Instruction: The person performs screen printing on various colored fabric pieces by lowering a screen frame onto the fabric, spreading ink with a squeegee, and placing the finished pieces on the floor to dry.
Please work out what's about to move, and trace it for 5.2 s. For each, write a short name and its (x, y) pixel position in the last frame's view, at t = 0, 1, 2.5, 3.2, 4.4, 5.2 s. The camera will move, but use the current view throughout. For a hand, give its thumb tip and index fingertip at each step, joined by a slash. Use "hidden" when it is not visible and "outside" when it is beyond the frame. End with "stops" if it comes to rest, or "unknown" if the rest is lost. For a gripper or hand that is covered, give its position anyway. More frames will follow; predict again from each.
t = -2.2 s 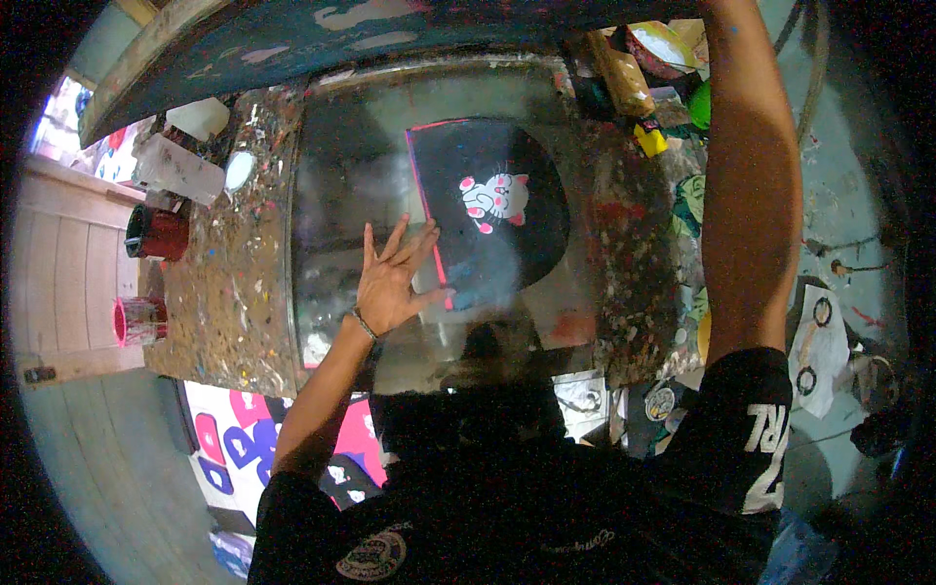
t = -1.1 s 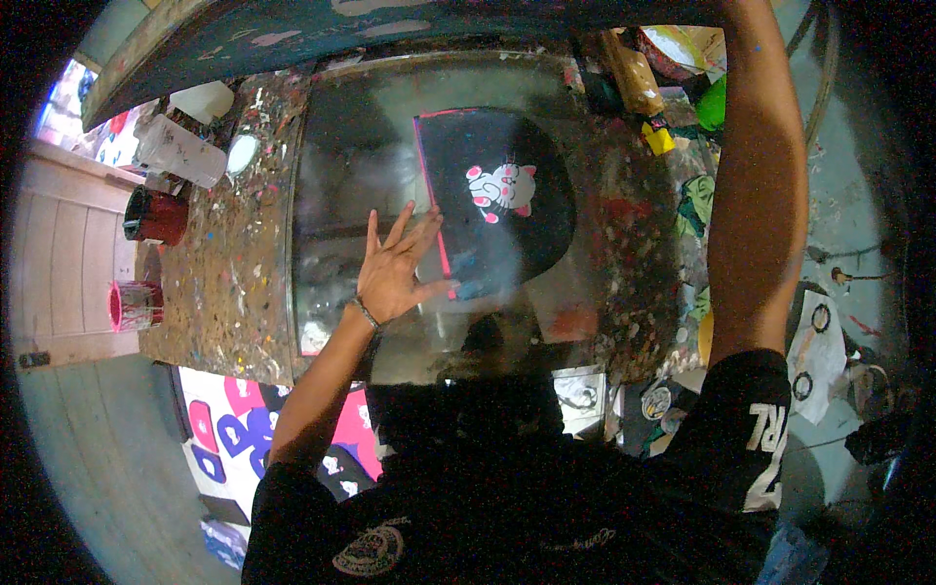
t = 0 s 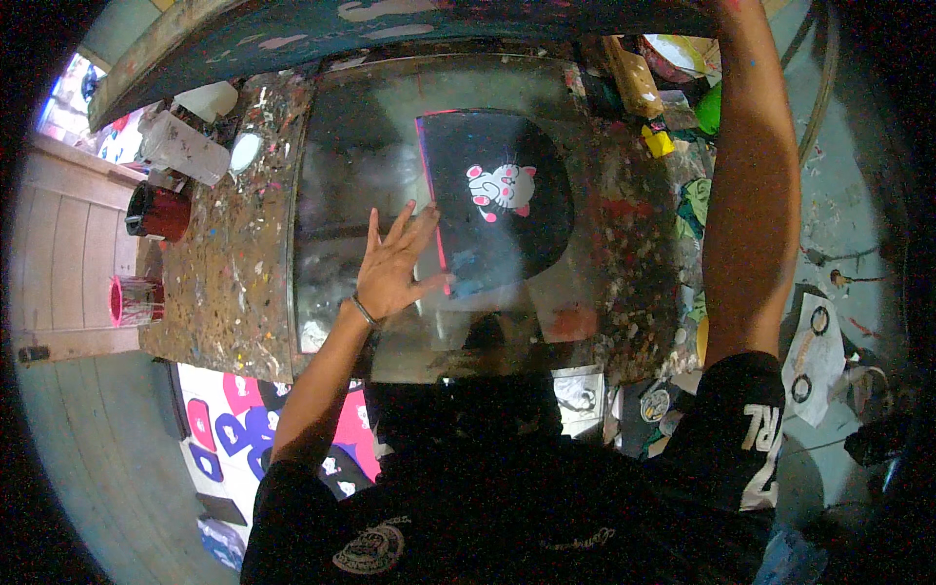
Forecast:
wooden screen printing frame: (380, 22) (370, 32) (413, 163) (417, 160) (405, 158) (407, 163)
small squeegee: hidden hidden (495, 130) (516, 163) (487, 133) (491, 132)
clear plastic alignment sheet: (518, 199) (605, 182) (652, 191) stops
left hand: (449, 279)/(439, 212) (608, 238)/(611, 187) (438, 299)/(417, 268) (434, 298)/(413, 270) (443, 297)/(418, 268) (443, 299)/(420, 273)
right hand: outside outside (521, 135)/(504, 110) (534, 163)/(516, 144) (497, 138)/(485, 121) (511, 139)/(495, 120)

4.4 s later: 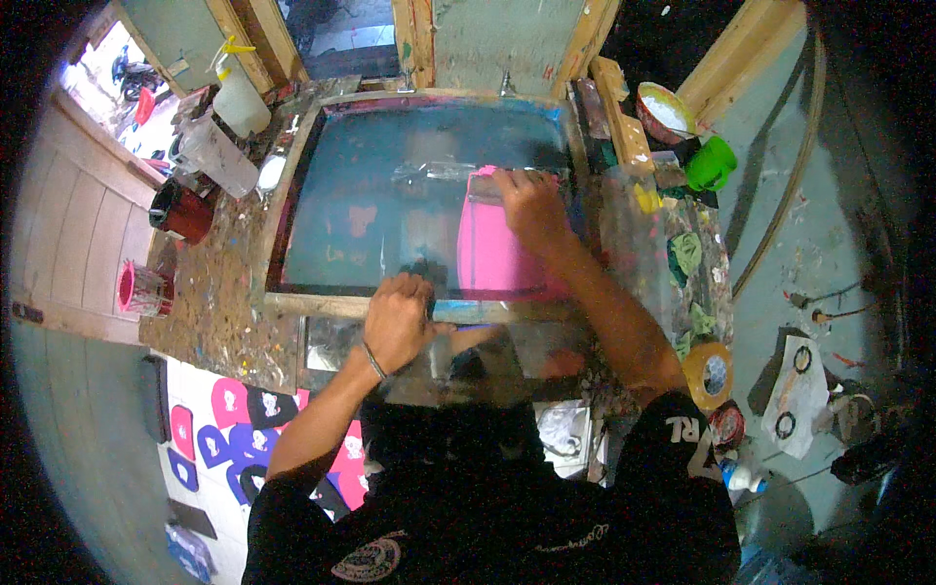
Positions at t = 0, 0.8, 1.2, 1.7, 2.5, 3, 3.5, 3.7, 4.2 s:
wooden screen printing frame: (424, 200) (425, 206) (429, 206) (435, 197) (483, 95) (455, 60) (395, 111) stops
small squeegee: (497, 186) (500, 185) (500, 223) (508, 281) hidden hidden hidden hidden hidden
black fabric piece with cat print: hidden hidden hidden hidden (416, 329) (339, 414) (397, 551) (414, 574) (413, 580)
left hand: (447, 329)/(426, 300) (446, 332)/(427, 306) (443, 333)/(427, 303) (441, 325)/(415, 285) (353, 391)/(341, 379) (315, 456)/(324, 449) (423, 545)/(424, 542) (437, 563)/(440, 559) (444, 542)/(444, 543)
right hand: (506, 191)/(496, 175) (517, 192)/(504, 175) (514, 231)/(503, 217) (513, 306)/(514, 274) (577, 21)/(589, 7) (625, 12)/(617, 0) (557, 59)/(594, 70) (551, 81)/(599, 105) (558, 79)/(611, 103)

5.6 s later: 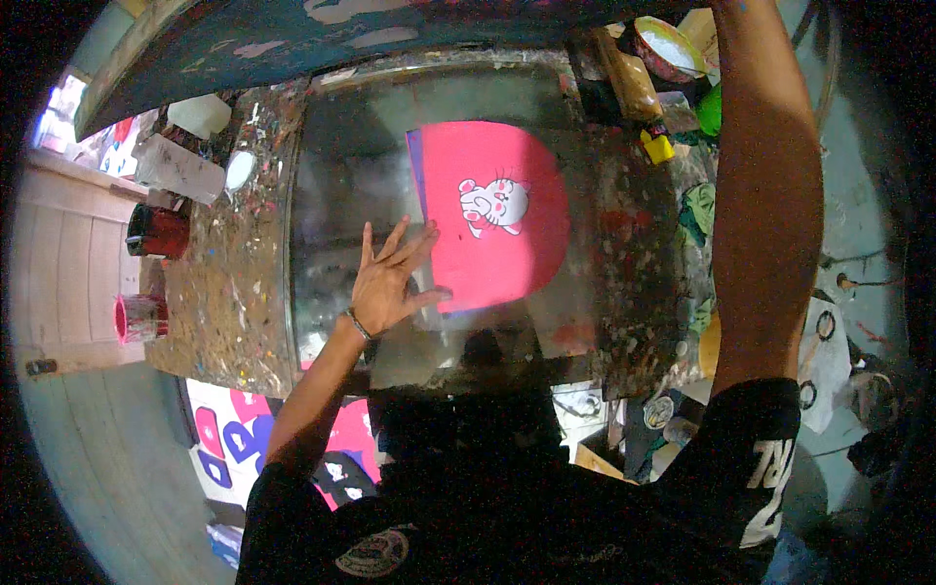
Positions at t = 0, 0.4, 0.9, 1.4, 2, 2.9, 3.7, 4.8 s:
wooden screen printing frame: (366, 23) (356, 29) (356, 29) (351, 41) (351, 48) (349, 45) (363, 33) (392, 183)
left hand: (445, 296)/(435, 233) (444, 291)/(434, 231) (445, 295)/(433, 232) (447, 304)/(436, 237) (447, 305)/(439, 236) (448, 300)/(436, 231) (489, 223)/(470, 138) (430, 316)/(407, 286)
right hand: outside outside outside outside outside outside outside (509, 181)/(486, 160)

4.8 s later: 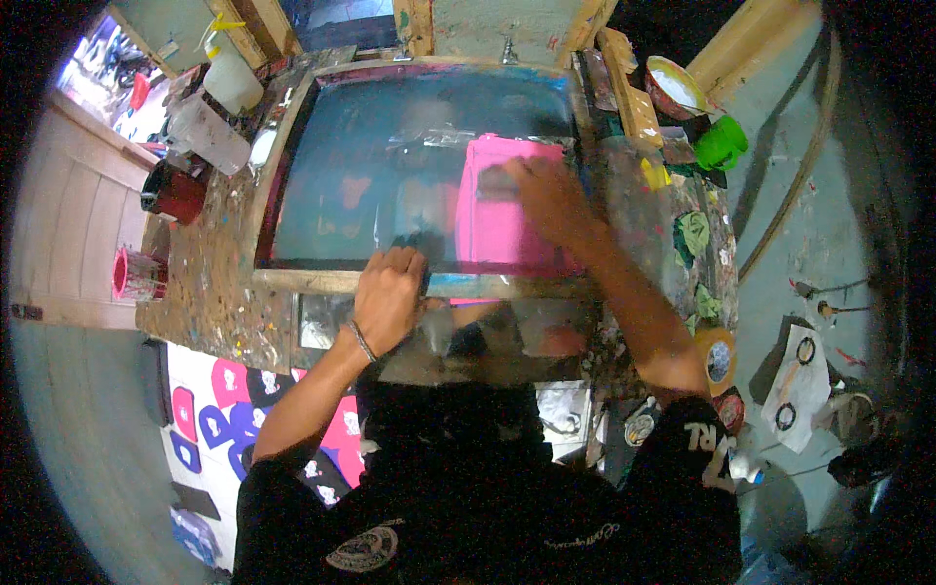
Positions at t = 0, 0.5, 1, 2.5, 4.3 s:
wooden screen printing frame: (421, 175) (428, 179) (429, 174) outside (512, 4)
small squeegee: (503, 180) (503, 154) (502, 267) hidden hidden
pink fabric piece with cat print: hidden hidden hidden (353, 398) (260, 388)
left hand: (439, 303)/(422, 271) (436, 308)/(424, 278) (436, 301)/(420, 272) (343, 456)/(346, 454) (318, 370)/(316, 365)
right hand: (525, 189)/(507, 167) (519, 156)/(507, 141) (521, 281)/(511, 255) outside outside

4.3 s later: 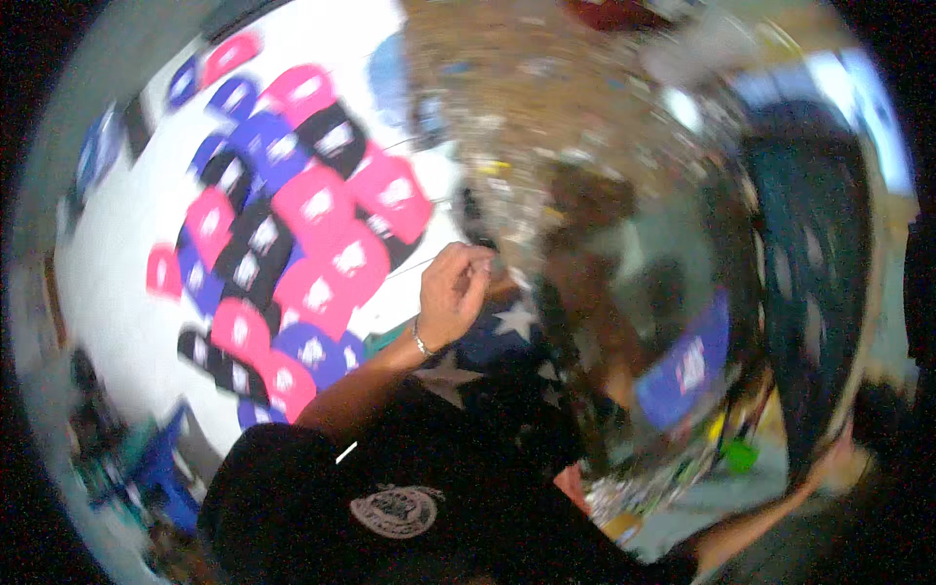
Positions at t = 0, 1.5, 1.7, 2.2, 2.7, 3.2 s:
wooden screen printing frame: (812, 292) (819, 322) (818, 320) (819, 321) (768, 328) (707, 292)
small squeegee: hidden hidden hidden hidden (743, 391) (688, 367)
purple fabric piece with cat print: (687, 366) (673, 348) (675, 348) (676, 348) (708, 402) hidden
left hand: (481, 266)/(484, 260) (616, 344)/(656, 308) (614, 344)/(658, 310) (636, 343)/(669, 319) (712, 337)/(747, 326) (618, 349)/(644, 330)
right hand: (846, 402)/(853, 381) (865, 371)/(847, 383) (864, 372)/(847, 382) (863, 374)/(848, 381) (740, 398)/(762, 390) (688, 385)/(699, 362)

